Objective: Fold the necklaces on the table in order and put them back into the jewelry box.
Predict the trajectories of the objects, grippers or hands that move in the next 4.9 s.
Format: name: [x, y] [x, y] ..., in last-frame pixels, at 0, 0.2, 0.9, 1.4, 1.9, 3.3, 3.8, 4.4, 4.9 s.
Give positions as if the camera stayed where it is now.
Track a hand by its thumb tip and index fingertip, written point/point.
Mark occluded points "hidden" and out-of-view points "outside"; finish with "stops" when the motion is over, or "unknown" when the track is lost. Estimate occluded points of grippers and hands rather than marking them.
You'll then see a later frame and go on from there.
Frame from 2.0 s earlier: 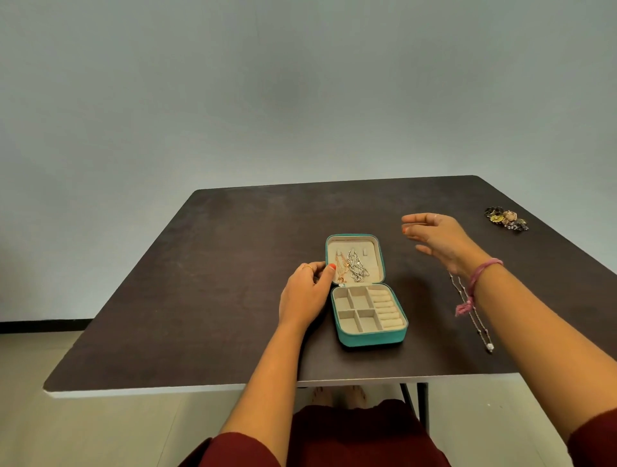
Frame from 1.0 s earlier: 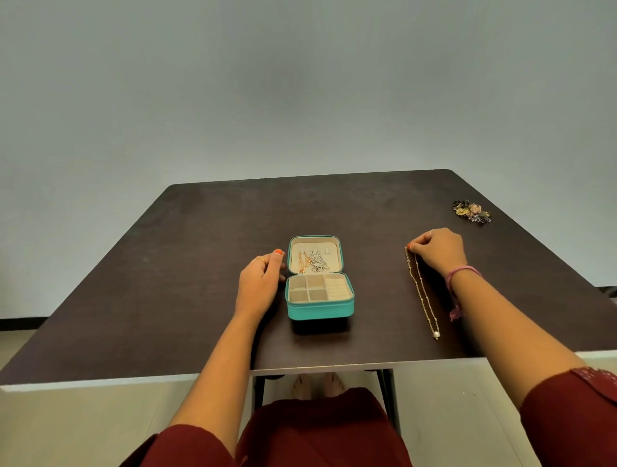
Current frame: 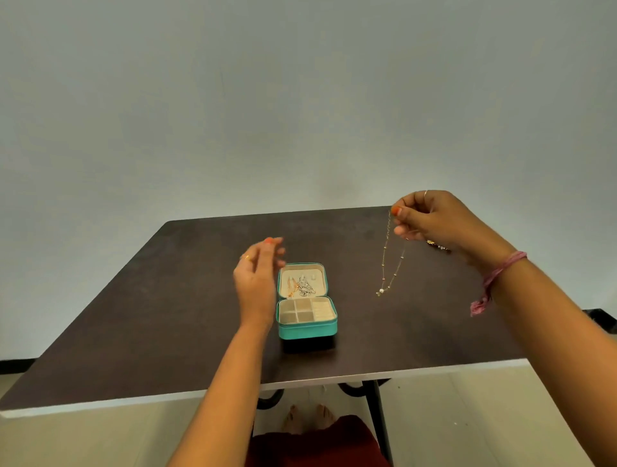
gold chain necklace with pearl: [392, 255] [392, 270] [421, 325] [380, 290] hidden [336, 299] [369, 325] [400, 340] [384, 307]
left hand: [268, 244]/[281, 242] [336, 215]/[350, 211] [369, 196]/[387, 203] [335, 164]/[359, 164] [370, 200]/[393, 208] [310, 205]/[329, 203] [359, 243]/[377, 250] [377, 248]/[393, 278] [358, 244]/[384, 252]
right hand: [395, 209]/[392, 214] [387, 202]/[384, 208] [389, 201]/[381, 205] [371, 252]/[355, 252] [368, 259]/[362, 270] [357, 276]/[346, 263] [377, 272]/[362, 268] [386, 260]/[376, 267] [383, 273]/[369, 262]

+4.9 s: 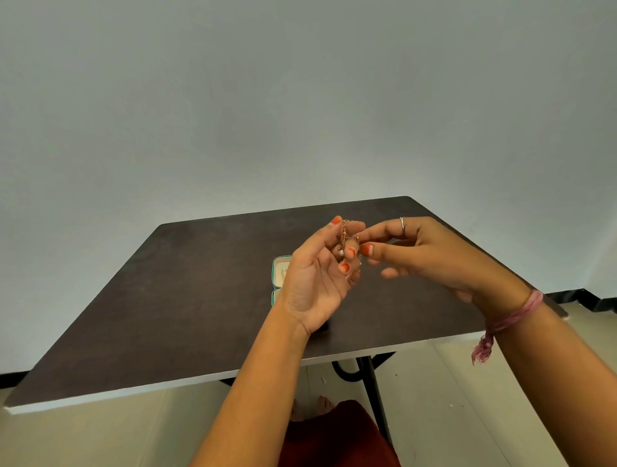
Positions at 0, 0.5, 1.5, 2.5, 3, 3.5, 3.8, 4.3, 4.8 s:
gold chain necklace with pearl: [347, 243] [352, 245] [340, 222] [311, 251] [307, 263] [307, 264] [307, 265] [307, 264] [304, 271]
left hand: [340, 222]/[364, 229] [348, 232]/[346, 252] [339, 242]/[334, 227] [276, 276]/[275, 278] [270, 273]/[271, 268] [269, 273]/[268, 261] stops
right hand: [364, 248]/[352, 240] [358, 246]/[349, 249] [339, 208]/[334, 209] [309, 233]/[305, 236] [305, 248]/[304, 248] [302, 249]/[300, 242] [300, 247]/[298, 241] [303, 248]/[305, 236] [304, 249]/[304, 233]

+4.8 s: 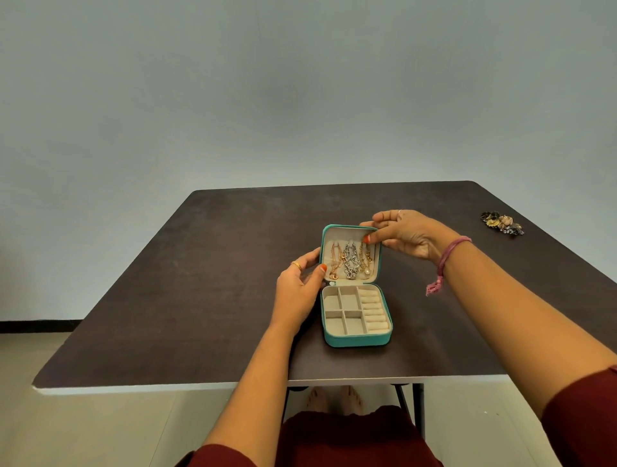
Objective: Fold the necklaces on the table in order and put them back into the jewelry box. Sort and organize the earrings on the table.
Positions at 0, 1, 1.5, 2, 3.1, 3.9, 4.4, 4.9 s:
pile of mixed earrings: [502, 223] [502, 223] [502, 223] [502, 223] [491, 220] [489, 277] [505, 296] [505, 296]
left hand: [323, 268]/[320, 248] [318, 265]/[312, 254] [309, 263]/[304, 258] [418, 230]/[413, 216] [457, 261]/[439, 240] [477, 281]/[465, 267] [502, 307]/[478, 280] [483, 302]/[467, 288]
right hand: [367, 240]/[367, 220] [398, 259]/[395, 250] [411, 274]/[407, 262] [508, 267]/[528, 241] [478, 222]/[479, 213] [478, 281]/[467, 258] [533, 288]/[527, 264] [556, 306]/[529, 295]

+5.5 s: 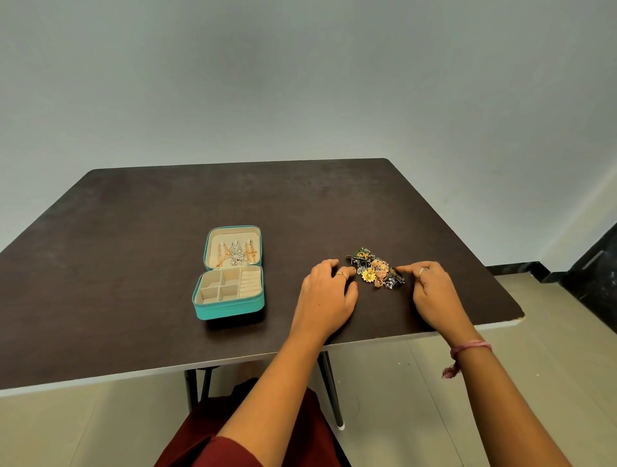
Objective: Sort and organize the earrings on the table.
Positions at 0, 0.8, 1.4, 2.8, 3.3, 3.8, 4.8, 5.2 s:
gold ring: hidden [352, 272] [335, 270] [291, 251] stops
gold ring: hidden hidden hidden [399, 265] [399, 264] [304, 264] [293, 265] [293, 265]
left hand: [353, 279]/[352, 265] [326, 294]/[327, 295] [323, 306]/[323, 307] [322, 309]/[322, 311] [322, 308]/[323, 309] [324, 305]/[326, 307] [333, 304]/[338, 290] [362, 292]/[367, 275]
right hand: [422, 276]/[400, 269] [367, 262]/[351, 264] [334, 262]/[327, 263] [417, 268]/[406, 262] [396, 263]/[399, 267] [307, 261]/[302, 261] [407, 260]/[381, 256] [418, 267]/[388, 257]

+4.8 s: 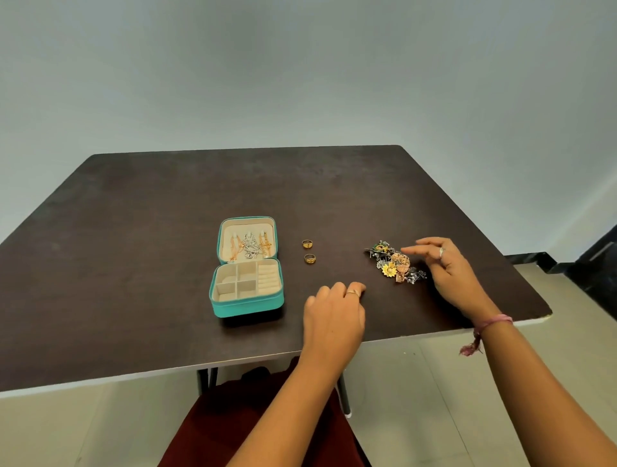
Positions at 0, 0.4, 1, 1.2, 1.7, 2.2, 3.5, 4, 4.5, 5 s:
gold ring: hidden hidden hidden hidden hidden hidden hidden hidden [416, 245] [354, 261]
left hand: [354, 300]/[359, 285] [385, 288]/[387, 270] [388, 288]/[388, 275] [386, 272]/[384, 241] [384, 265]/[373, 233] [385, 263]/[375, 235] [395, 271]/[393, 256] [396, 271]/[398, 244] [397, 274]/[389, 250] [372, 307]/[363, 324]
right hand: [430, 255]/[404, 250] [441, 262]/[410, 251] [406, 241]/[391, 237] [404, 241]/[375, 241] [413, 244]/[378, 241] [442, 257]/[407, 263] [404, 245]/[398, 245] [406, 261]/[402, 260] [420, 247]/[416, 248] [357, 265]/[354, 263]

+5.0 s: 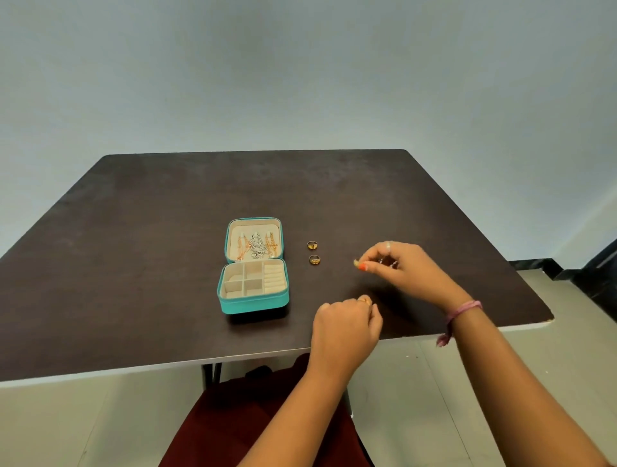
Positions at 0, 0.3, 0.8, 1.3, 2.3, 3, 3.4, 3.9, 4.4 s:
gold ring: [357, 263] [318, 276] stops
left hand: [374, 308]/[365, 324] [371, 313]/[362, 329] [372, 308]/[362, 315] [408, 277]/[407, 241] [404, 288]/[395, 288] [394, 274]/[385, 262] [396, 264]/[384, 253] [388, 261]/[384, 247] [387, 261]/[378, 241]
right hand: [360, 267]/[357, 265] [320, 275]/[317, 275] [421, 250]/[414, 239] [443, 265]/[413, 255] [404, 261]/[408, 259] [412, 262]/[413, 258] [404, 247]/[401, 244] [394, 245]/[391, 248] [389, 246]/[384, 248]

